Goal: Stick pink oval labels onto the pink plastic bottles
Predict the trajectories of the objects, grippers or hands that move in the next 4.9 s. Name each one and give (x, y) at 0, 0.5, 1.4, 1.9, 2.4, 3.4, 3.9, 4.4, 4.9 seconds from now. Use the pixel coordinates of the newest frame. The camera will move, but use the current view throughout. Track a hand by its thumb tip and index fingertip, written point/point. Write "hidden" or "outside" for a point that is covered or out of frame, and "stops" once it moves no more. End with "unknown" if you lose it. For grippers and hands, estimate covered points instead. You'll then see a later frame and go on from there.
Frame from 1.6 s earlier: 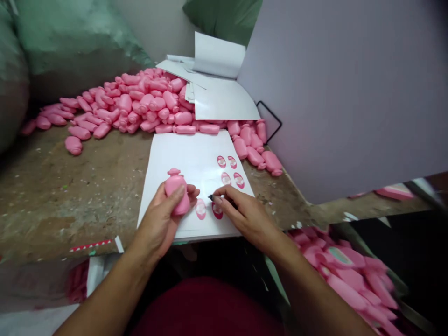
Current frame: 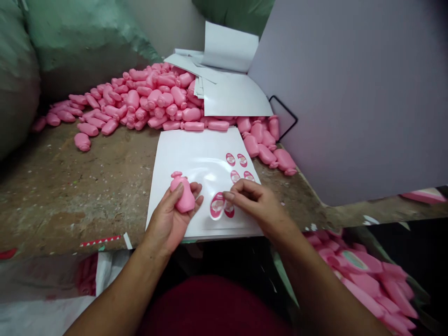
pink plastic bottle: (182, 192) (201, 214) (202, 211) (188, 214) hidden hidden hidden hidden hidden
pink oval label: (217, 205) (207, 222) (206, 222) (188, 215) hidden hidden hidden hidden hidden
pink oval label: (229, 209) (229, 209) (229, 209) (229, 209) (229, 209) (229, 209) (254, 195) (252, 205) (205, 264)
black craft knife: hidden hidden (236, 207) (247, 195) (246, 202) (243, 205) (241, 210) (238, 217) (234, 228)
left hand: (184, 184)/(183, 179) (183, 186)/(213, 192) (208, 206)/(211, 191) (197, 243)/(184, 198) (179, 228)/(186, 210) (221, 218)/(224, 197) (209, 192)/(211, 177) (173, 108)/(168, 102) (199, 214)/(198, 197)
right hand: (218, 193)/(232, 204) (206, 205)/(222, 215) (211, 201)/(223, 211) (230, 191)/(240, 200) (239, 200)/(236, 199) (232, 200)/(237, 204) (262, 179)/(264, 197) (257, 190)/(261, 205) (206, 234)/(219, 237)

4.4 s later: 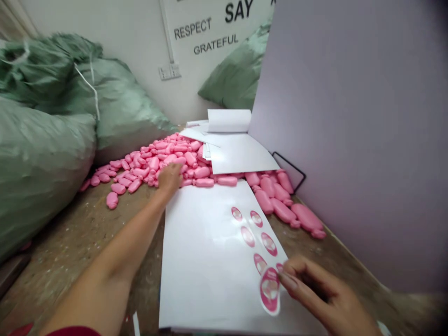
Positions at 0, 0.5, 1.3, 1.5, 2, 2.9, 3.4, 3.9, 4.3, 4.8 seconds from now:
pink plastic bottle: hidden (205, 293) (201, 323) (202, 322) (201, 322) (193, 317) (197, 301) (201, 285) (200, 297) (190, 293)
pink oval label: (270, 290) outside outside outside (204, 335) (195, 320) (198, 304) (200, 289) (199, 303) (191, 294)
black craft knife: (256, 308) (247, 332) hidden hidden hidden hidden hidden (241, 325) (236, 310) (223, 332)
left hand: (186, 170)/(182, 165) (209, 300)/(209, 272) (178, 277)/(204, 268) (178, 277)/(203, 266) (184, 282)/(203, 264) (199, 303)/(200, 270) unknown
right hand: (273, 268)/(284, 288) outside (210, 314)/(227, 326) (210, 310)/(226, 322) (207, 306)/(225, 318) (223, 292)/(241, 302) (259, 263)/(265, 269) (225, 322)/(212, 310) (223, 304)/(214, 298) (219, 330)/(205, 320)

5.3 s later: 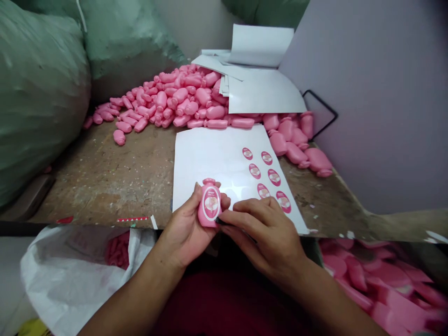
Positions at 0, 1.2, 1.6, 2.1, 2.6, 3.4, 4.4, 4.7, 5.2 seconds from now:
pink plastic bottle: (209, 204) (214, 211) (215, 210) (213, 209) (199, 198) (190, 193) (211, 210) stops
pink oval label: (211, 203) (217, 206) (218, 205) (217, 203) (215, 207) (217, 205) (226, 218) (219, 217) (218, 213)
black craft knife: (227, 224) (240, 224) (246, 221) (245, 226) (267, 233) (255, 243) (260, 205) (252, 205) (249, 203)
left hand: (200, 184)/(215, 184) (207, 189)/(221, 190) (207, 188)/(220, 188) (206, 186)/(219, 185) (195, 180)/(206, 179) (215, 191)/(197, 177) (200, 185)/(219, 188) stops
right hand: (229, 220)/(217, 214) (230, 218)/(220, 221) (228, 219)/(221, 213) (237, 219)/(223, 221) (244, 220)/(229, 220) (251, 218)/(233, 213) (233, 206)/(232, 218) (226, 207)/(223, 214) (224, 205)/(223, 211)

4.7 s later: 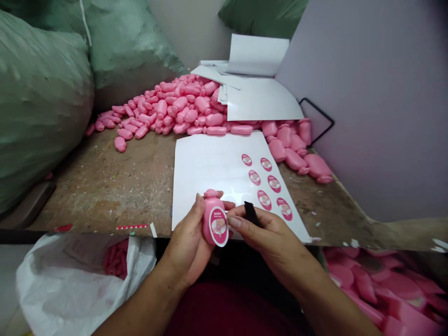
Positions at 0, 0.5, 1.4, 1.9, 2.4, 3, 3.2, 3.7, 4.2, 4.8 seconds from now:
pink oval label: (218, 226) (217, 222) (220, 225) (217, 222) (218, 222) (216, 220) (216, 220) (216, 220) (213, 213) (215, 219)
black craft knife: (251, 214) (248, 211) (248, 209) (247, 208) (247, 208) (245, 207) (245, 207) (245, 209) (245, 218) (259, 208)
left hand: (201, 191)/(221, 194) (199, 192)/(221, 194) (205, 191)/(222, 197) (200, 192)/(218, 194) (199, 193)/(219, 196) (198, 193)/(215, 194) (198, 194)/(216, 195) (198, 193)/(216, 193) (227, 219)/(216, 192) (210, 199)/(218, 192)
right hand: (224, 216)/(222, 222) (223, 214)/(222, 219) (224, 214)/(224, 221) (222, 212)/(222, 218) (222, 212)/(222, 217) (221, 210)/(221, 215) (221, 210)/(222, 217) (220, 211)/(222, 218) (224, 213)/(226, 202) (236, 205)/(231, 204)

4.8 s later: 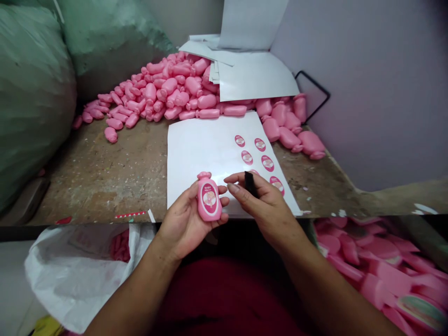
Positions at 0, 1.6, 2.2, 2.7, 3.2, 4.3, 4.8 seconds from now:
pink oval label: (255, 177) (255, 177) (255, 177) (255, 177) (255, 177) (283, 176) (261, 195)
black craft knife: (251, 185) (285, 177) (273, 179) (269, 181) (269, 180) (304, 166) (276, 181)
white label backing sheet: (223, 161) (223, 161) (213, 169) (213, 168) (213, 167) (217, 164) (212, 164)
left hand: (203, 180)/(211, 173) (161, 207)/(164, 186) (245, 209)/(244, 183) (248, 211)/(251, 185) (247, 211)/(250, 185) (249, 218)/(244, 172) (174, 112)/(169, 106)
right hand: (228, 184)/(225, 183) (276, 174)/(266, 174) (265, 177)/(260, 178) (260, 178)/(258, 179) (261, 177)/(257, 179) (281, 170)/(283, 171) (255, 186)/(257, 175)

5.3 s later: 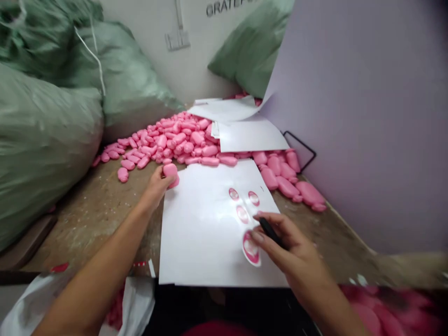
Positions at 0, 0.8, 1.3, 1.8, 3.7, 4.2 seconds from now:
pink plastic bottle: (171, 175) (218, 257) (217, 256) (218, 254) hidden hidden
pink oval label: (251, 248) (224, 270) (221, 266) (222, 264) hidden hidden
black craft knife: (270, 232) (244, 250) (240, 246) (241, 246) (275, 235) (261, 231)
left hand: (176, 174)/(175, 168) (199, 232)/(223, 233) (199, 232)/(222, 232) (213, 237)/(222, 232) (191, 263)/(191, 241) (253, 256)/(255, 238)
right hand: (249, 231)/(252, 219) (226, 253)/(234, 234) (223, 250)/(231, 232) (224, 248)/(231, 232) (265, 231)/(257, 226) (256, 228)/(250, 226)

